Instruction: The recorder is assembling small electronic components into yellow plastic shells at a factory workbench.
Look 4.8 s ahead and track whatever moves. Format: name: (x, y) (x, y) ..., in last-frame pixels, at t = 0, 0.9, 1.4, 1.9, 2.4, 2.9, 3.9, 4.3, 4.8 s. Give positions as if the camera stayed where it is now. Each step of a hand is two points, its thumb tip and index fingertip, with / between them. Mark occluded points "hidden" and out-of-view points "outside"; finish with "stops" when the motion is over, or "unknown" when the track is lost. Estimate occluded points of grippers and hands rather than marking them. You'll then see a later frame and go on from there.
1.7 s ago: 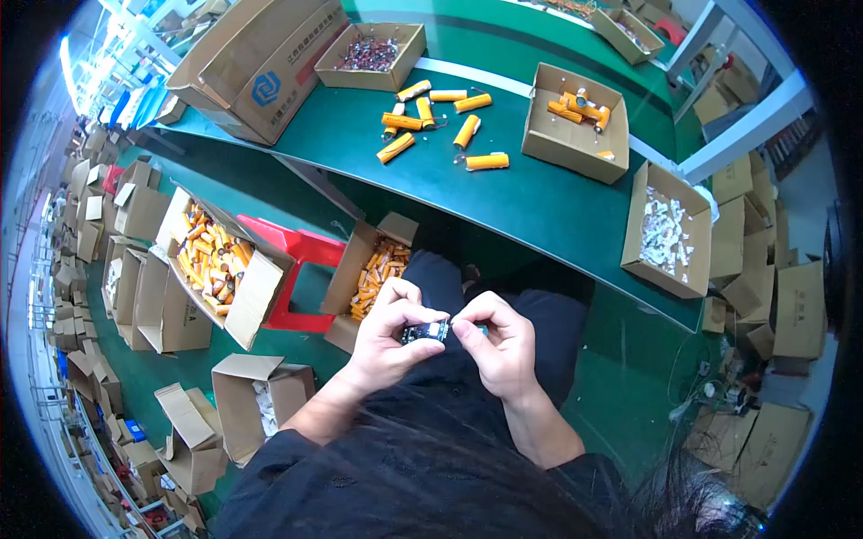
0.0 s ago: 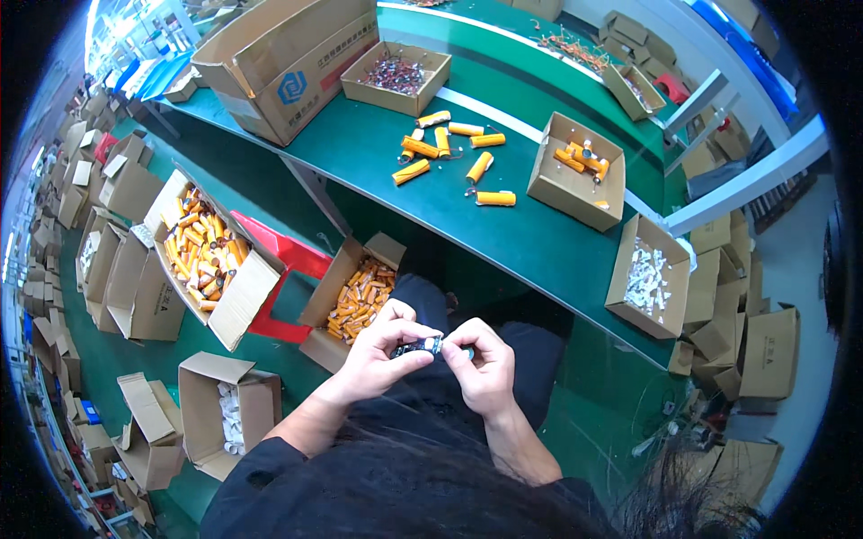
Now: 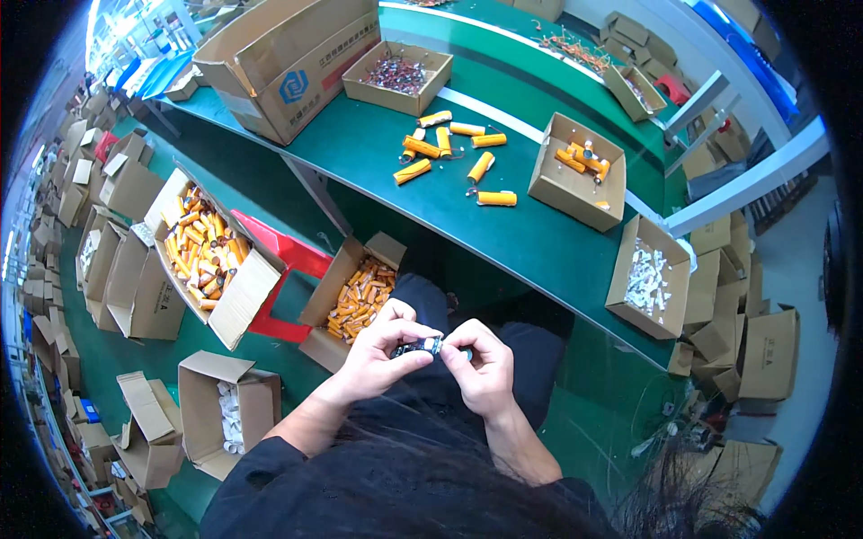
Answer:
small black circuit board: (419, 346) (317, 312) (303, 320) (269, 291) (361, 272) (358, 272) (352, 271) (359, 311) (399, 317)
yellow cylindrical battery with wire lead: (467, 354) (366, 326) (352, 339) hidden hidden hidden hidden hidden (463, 353)
left hand: (429, 358)/(436, 339) (333, 323)/(333, 296) (318, 329)/(316, 305) (273, 294)/(275, 277) (368, 268)/(365, 271) (405, 226)/(397, 240) (356, 273)/(356, 267) (369, 317)/(384, 294) (419, 338)/(441, 309)
right hand: (448, 349)/(449, 351) (348, 304)/(348, 304) (332, 313)/(332, 315) (353, 296)/(351, 291) (474, 301)/(473, 293) (513, 352)/(515, 344) (480, 330)/(477, 321) (403, 298)/(400, 266) (446, 321)/(434, 321)

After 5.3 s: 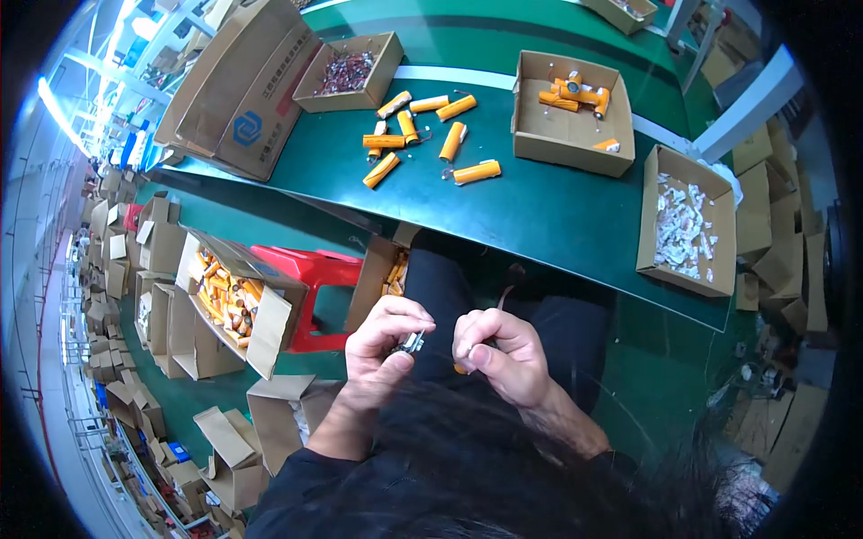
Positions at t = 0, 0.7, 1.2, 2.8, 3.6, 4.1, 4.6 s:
small black circuit board: (409, 345) (416, 350) (415, 347) (433, 374) stops
left hand: (414, 355)/(431, 321) (431, 367)/(442, 329) (435, 366)/(441, 327) (442, 392)/(458, 355) (443, 390)/(455, 354) (443, 391)/(457, 355) (444, 383)/(455, 348)
right hand: (466, 351)/(458, 353) (457, 358)/(449, 362) (459, 359)/(451, 367) (457, 374)/(451, 398) (460, 375)/(453, 399) (459, 372)/(453, 399) (460, 359)/(455, 384)

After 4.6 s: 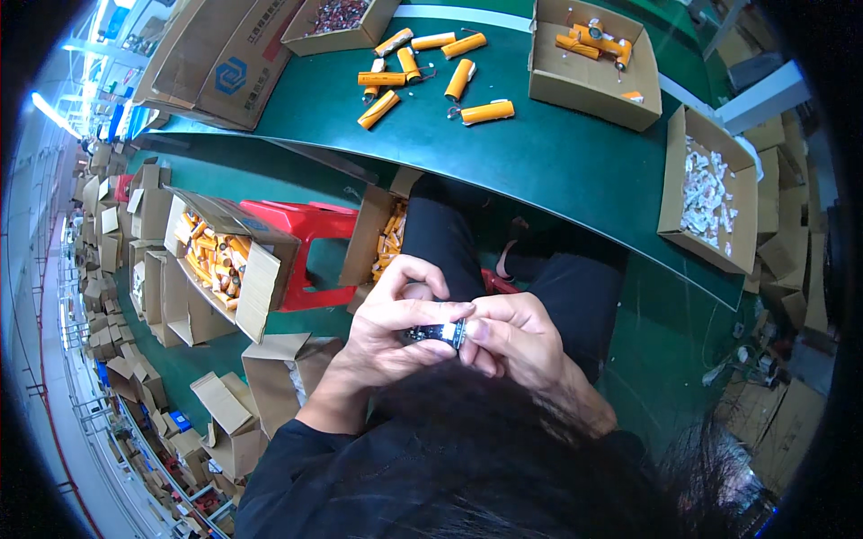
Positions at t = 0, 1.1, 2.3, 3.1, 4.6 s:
small black circuit board: (436, 333) (434, 315) (441, 312) (440, 306) (444, 301)
yellow cylindrical battery with wire lead: hidden (506, 313) (485, 330) (489, 327) (484, 335)
left hand: (451, 351)/(463, 309) (451, 334)/(463, 292) (459, 329)/(468, 289) (452, 322)/(464, 286) (453, 317)/(467, 286)
right hand: (470, 323)/(463, 352) (472, 319)/(473, 315) (478, 302)/(478, 304) (473, 307)/(474, 312) (476, 299)/(472, 302)

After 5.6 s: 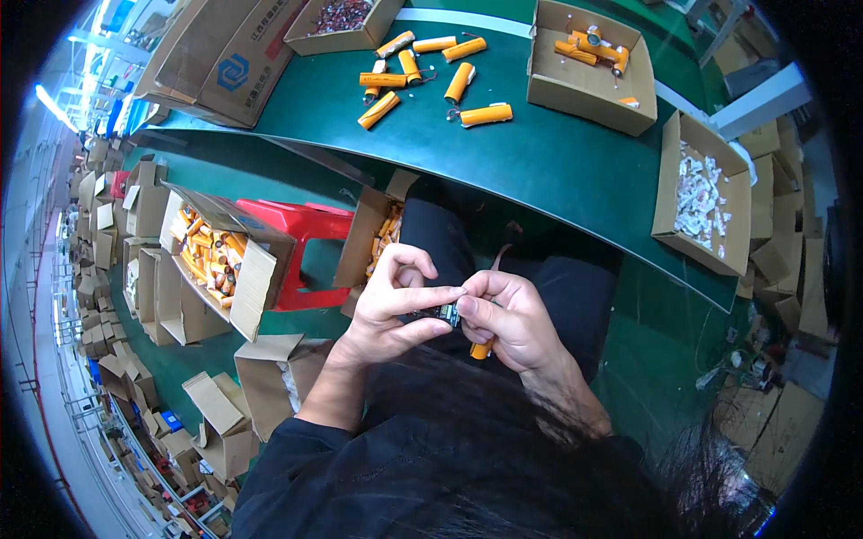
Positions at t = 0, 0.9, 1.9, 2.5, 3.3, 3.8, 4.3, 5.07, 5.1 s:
small black circuit board: (436, 314) (422, 323) (484, 401) (468, 235) (387, 323) (367, 344) (348, 320) (419, 256) (419, 257)
yellow cylindrical battery with wire lead: (481, 346) (502, 410) (508, 306) (484, 292) (511, 262) hidden hidden hidden hidden
yellow cylindrical battery with wire lead: (485, 115) (485, 115) (485, 115) (485, 115) (485, 115) (485, 115) (489, 123) (533, 152) (540, 153)
left hand: (451, 326)/(458, 294) (407, 336)/(434, 319) (353, 349)/(607, 261) (429, 202)/(486, 191) (400, 294)/(431, 286) (359, 354)/(374, 339) (346, 314)/(357, 304) (440, 265)/(442, 263) (441, 266)/(444, 266)
right hand: (461, 303)/(458, 305) (484, 377)/(477, 378) (505, 272)/(504, 275) (472, 267)/(464, 261) (491, 227)/(479, 238) (352, 242)/(351, 216) (496, 133)/(501, 111) (537, 139)/(521, 134) (549, 138)/(530, 131)

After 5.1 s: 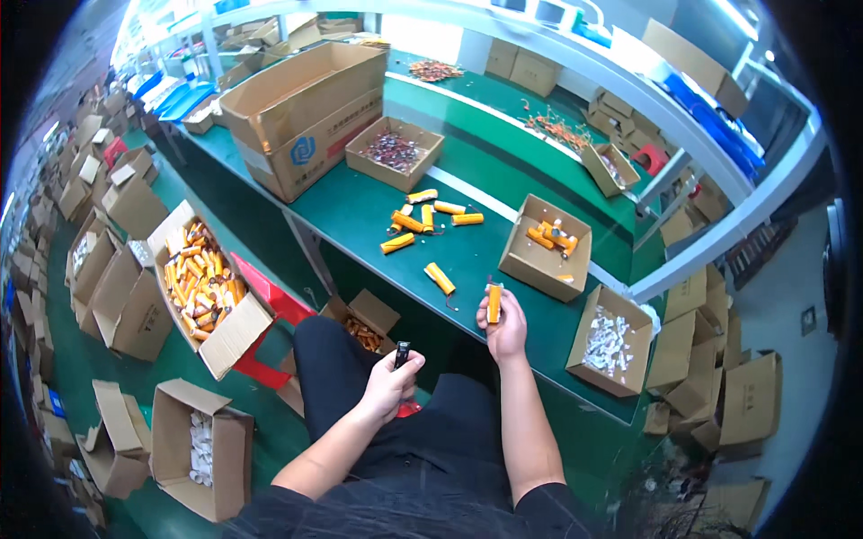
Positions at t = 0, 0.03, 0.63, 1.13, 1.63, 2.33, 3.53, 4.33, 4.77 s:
small black circuit board: (401, 354) (400, 355) (400, 377) (398, 391) (400, 396) (405, 404) (406, 413) (399, 414) (397, 413)
yellow cylindrical battery with wire lead: (494, 303) (498, 305) (447, 380) (446, 395) (451, 403) (464, 406) (462, 416) (451, 411) (447, 415)
left hand: (415, 364)/(415, 363) (415, 365)/(416, 366) (436, 383)/(433, 372) (413, 395)/(415, 384) (414, 399)/(415, 380) (410, 413)/(422, 391) (416, 425)/(423, 400) (406, 425)/(415, 402) (408, 424)/(410, 397)
right hand: (499, 295)/(489, 290) (507, 296)/(495, 289) (446, 391)/(449, 367) (424, 404)/(420, 383) (429, 402)/(427, 395) (436, 411)/(439, 407) (430, 416)/(437, 416) (425, 415)/(425, 411) (422, 420)/(420, 417)

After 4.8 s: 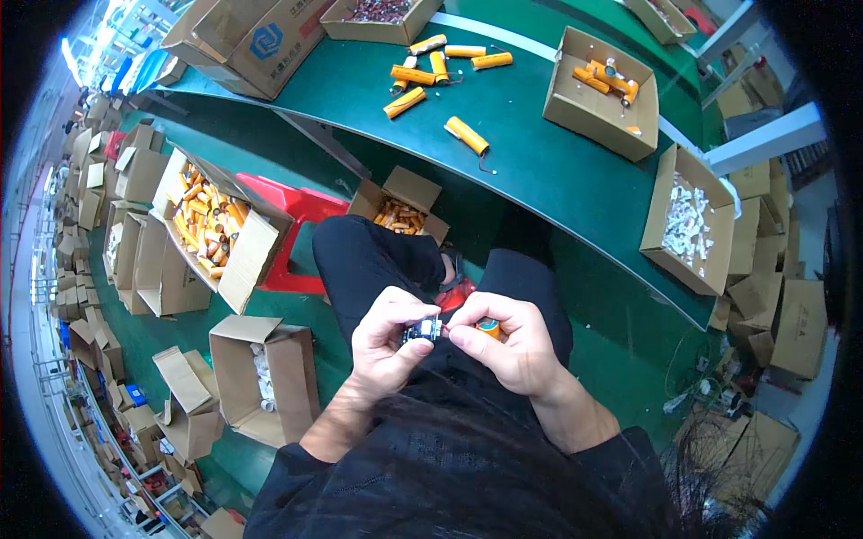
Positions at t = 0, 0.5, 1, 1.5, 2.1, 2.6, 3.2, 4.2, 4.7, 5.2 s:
yellow cylindrical battery with wire lead: (488, 329) (497, 330) (494, 329) (486, 335) (487, 343) (478, 345) (485, 329) (484, 328) (479, 344) (480, 352)
left hand: (437, 344)/(438, 306) (437, 344)/(442, 314) (438, 346)/(443, 316) (440, 349)/(441, 317) (444, 353)/(447, 325) (437, 336)/(439, 308) (435, 336)/(438, 308) (434, 341)/(439, 312) (438, 352)/(441, 323) (439, 353)/(443, 324)
right hand: (454, 338)/(452, 334) (460, 334)/(462, 334) (460, 330)/(461, 330) (456, 328)/(450, 329) (460, 327)/(457, 335) (455, 320)/(453, 324) (459, 319)/(457, 323) (457, 324)/(455, 328) (451, 335)/(447, 338) (453, 330)/(449, 336)

